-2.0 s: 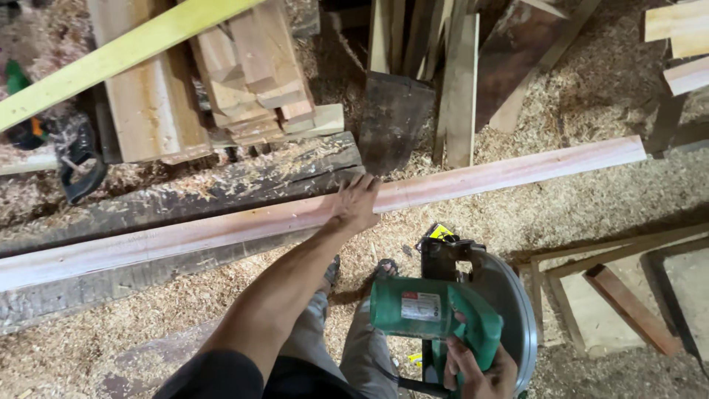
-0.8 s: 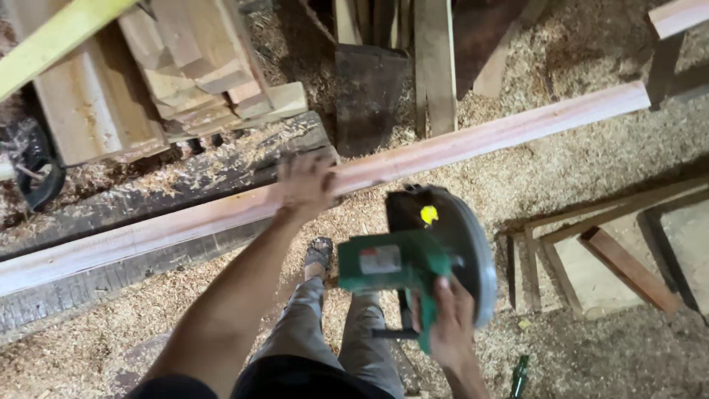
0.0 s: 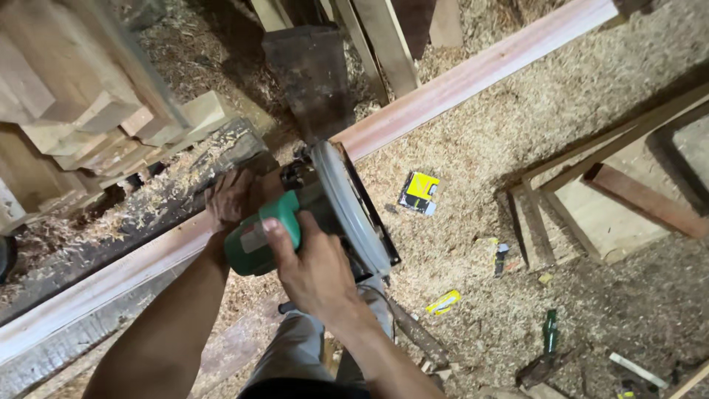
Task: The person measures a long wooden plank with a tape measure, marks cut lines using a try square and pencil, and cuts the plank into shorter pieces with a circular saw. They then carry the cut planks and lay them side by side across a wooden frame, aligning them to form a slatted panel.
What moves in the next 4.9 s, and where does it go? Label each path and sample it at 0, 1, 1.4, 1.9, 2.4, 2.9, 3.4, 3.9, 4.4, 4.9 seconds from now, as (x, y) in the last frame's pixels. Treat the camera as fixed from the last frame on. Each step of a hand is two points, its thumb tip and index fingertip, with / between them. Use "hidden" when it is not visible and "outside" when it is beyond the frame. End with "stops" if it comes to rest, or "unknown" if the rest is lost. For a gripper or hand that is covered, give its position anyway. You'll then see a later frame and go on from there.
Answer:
green circular saw: (316, 219) (334, 216) (334, 216) (330, 209) (325, 199) (322, 193) (315, 185) (310, 176) (305, 173) (306, 185)
stack of pale pink wooden planks: (271, 186) (269, 190) (268, 190) (265, 188) (264, 186) (260, 185) (257, 187) (250, 188) (242, 197) (161, 252)
left hand: (261, 182)/(255, 177) (255, 181)/(250, 181) (254, 180)/(250, 183) (254, 183)/(248, 184) (260, 185)/(252, 186) (259, 188)/(251, 191) (250, 193)/(245, 180) (241, 197)/(236, 177) (233, 209)/(226, 200) (247, 211)/(228, 190)
right hand: (265, 216)/(292, 215) (290, 237)/(301, 235) (290, 241)/(302, 237) (288, 234)/(299, 230) (289, 221)/(294, 223) (287, 213)/(292, 220) (283, 204)/(286, 217) (277, 196)/(284, 203) (279, 192)/(283, 208) (283, 207)/(290, 211)

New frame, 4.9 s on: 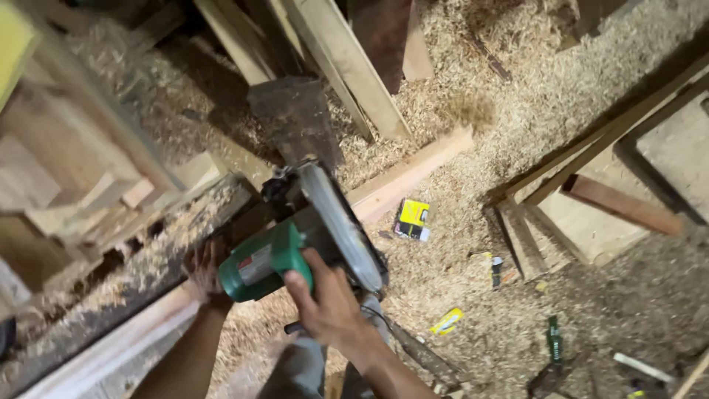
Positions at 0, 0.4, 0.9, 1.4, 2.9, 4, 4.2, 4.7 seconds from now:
green circular saw: (307, 241) (330, 307) (274, 339) (211, 353) (342, 336) (309, 317) (291, 304) (297, 292)
stack of pale pink wooden planks: (166, 313) (152, 322) (134, 336) (112, 351) (231, 266) (254, 248) (262, 245) (247, 253)
left hand: (248, 261)/(227, 242) (237, 248)/(228, 232) (213, 307)/(182, 268) (175, 333)/(144, 289) (265, 252)/(254, 215) (234, 251)/(223, 248) (234, 254)/(221, 253) (227, 255)/(218, 256)
right hand: (288, 267)/(294, 265) (330, 323)/(328, 338) (269, 344)/(275, 353) (207, 355)/(222, 369) (363, 343)/(350, 359) (309, 330)/(302, 334) (277, 320)/(287, 322) (258, 316)/(276, 311)

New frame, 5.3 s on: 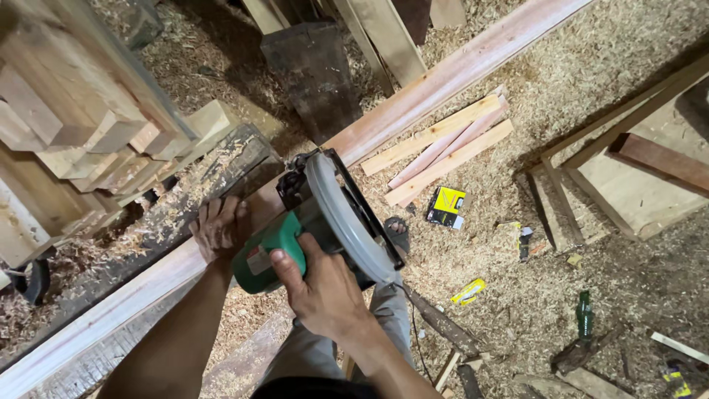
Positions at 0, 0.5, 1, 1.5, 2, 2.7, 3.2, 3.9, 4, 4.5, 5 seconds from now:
green circular saw: (317, 227) (316, 223) (315, 222) (312, 216) (303, 203) (290, 187) (281, 197) (245, 280) (228, 287) (213, 301) (322, 280)
stack of pale pink wooden planks: (266, 203) (264, 204) (263, 203) (262, 202) (258, 202) (151, 286) (156, 278) (135, 292) (144, 287) (152, 283) (225, 227)
left hand: (243, 204)/(237, 203) (243, 206)/(237, 203) (243, 204)/(238, 204) (245, 206)/(238, 205) (246, 214)/(239, 206) (256, 237)/(236, 201) (256, 221)/(238, 201) (191, 285)/(157, 248) (166, 304)/(135, 261) (183, 290)/(159, 243) (283, 218)/(246, 173)
right hand: (277, 249)/(287, 252) (277, 250)/(292, 251) (278, 249)/(292, 254) (274, 240)/(285, 241) (271, 222)/(278, 230) (257, 197)/(273, 201) (261, 206)/(278, 209) (223, 280)/(257, 294) (201, 289)/(242, 297) (195, 297)/(224, 310) (319, 273)/(322, 295)

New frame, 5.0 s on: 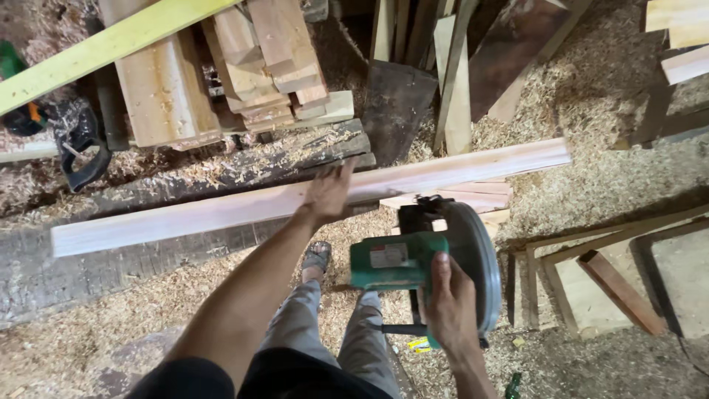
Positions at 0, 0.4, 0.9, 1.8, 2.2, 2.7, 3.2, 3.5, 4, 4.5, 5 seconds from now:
green circular saw: (432, 264) (448, 266) (432, 261) (419, 226) (415, 218) (416, 223) (409, 223) (408, 222) (406, 219) (406, 208) (399, 198)
stack of pale pink wooden planks: (312, 196) (321, 192) (377, 181) (397, 176) (393, 179) (391, 177) (390, 177) (391, 177) (394, 178) (394, 180) (239, 217)
left hand: (370, 209)/(349, 160) (257, 229)/(259, 178) (331, 217)/(311, 177) (332, 212)/(323, 180) (307, 191)/(316, 176) (307, 196)/(316, 179) (302, 197)/(312, 180) (300, 191)/(312, 178) (307, 194)/(314, 180) (312, 198)/(315, 184) (314, 203)/(314, 188)
right hand: (442, 257)/(418, 278) (465, 260)/(430, 274) (450, 259)/(418, 274) (417, 227)/(405, 233) (395, 215)/(385, 234) (400, 227)/(384, 236) (394, 231)/(377, 241) (391, 229)/(378, 238) (390, 226)/(373, 238) (392, 211)/(376, 225) (387, 204)/(369, 218)

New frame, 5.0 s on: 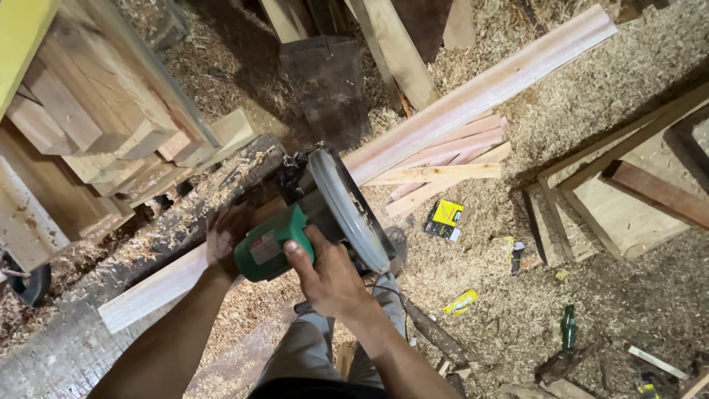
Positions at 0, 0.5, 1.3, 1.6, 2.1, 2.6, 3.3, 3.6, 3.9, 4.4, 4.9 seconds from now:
green circular saw: (314, 219) (306, 210) (302, 230) (315, 276) (298, 373) outside outside outside (418, 367) (434, 309) (428, 287)
stack of pale pink wooden planks: (211, 260) (205, 263) (213, 257) (232, 245) (240, 234) (231, 209) stops
left hand: (261, 231)/(255, 216) (269, 240)/(258, 215) (268, 235)/(259, 209) (289, 239)/(263, 199) (243, 267)/(221, 223) (198, 361)/(180, 336) (236, 354)/(242, 330) (296, 324)/(300, 302) (365, 312)/(372, 296) (416, 285)/(427, 265) (401, 272)/(411, 255)
right hand: (290, 240)/(293, 249) (284, 224)/(291, 230) (274, 243)/(296, 228) (280, 299)/(299, 279) outside/(282, 366) outside outside outside (410, 376)/(413, 369) (432, 312)/(435, 310) (421, 280)/(425, 281)

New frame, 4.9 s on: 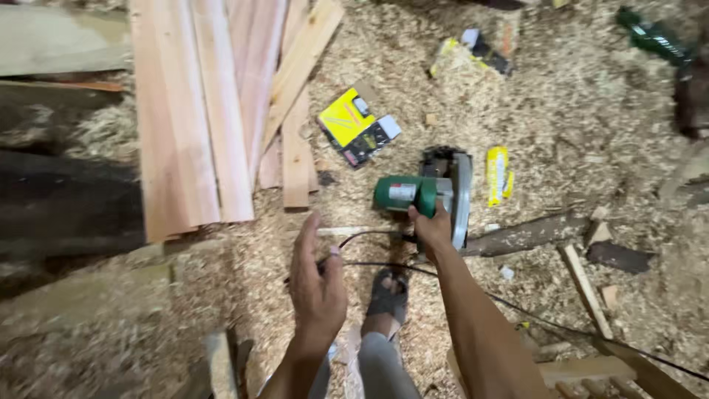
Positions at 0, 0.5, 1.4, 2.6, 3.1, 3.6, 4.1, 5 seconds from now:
green circular saw: (430, 197) (424, 221) stops
left hand: (333, 252)/(313, 213) (203, 350)/(150, 293) outside unknown
right hand: (408, 203)/(418, 196) (340, 243)/(348, 212) unknown

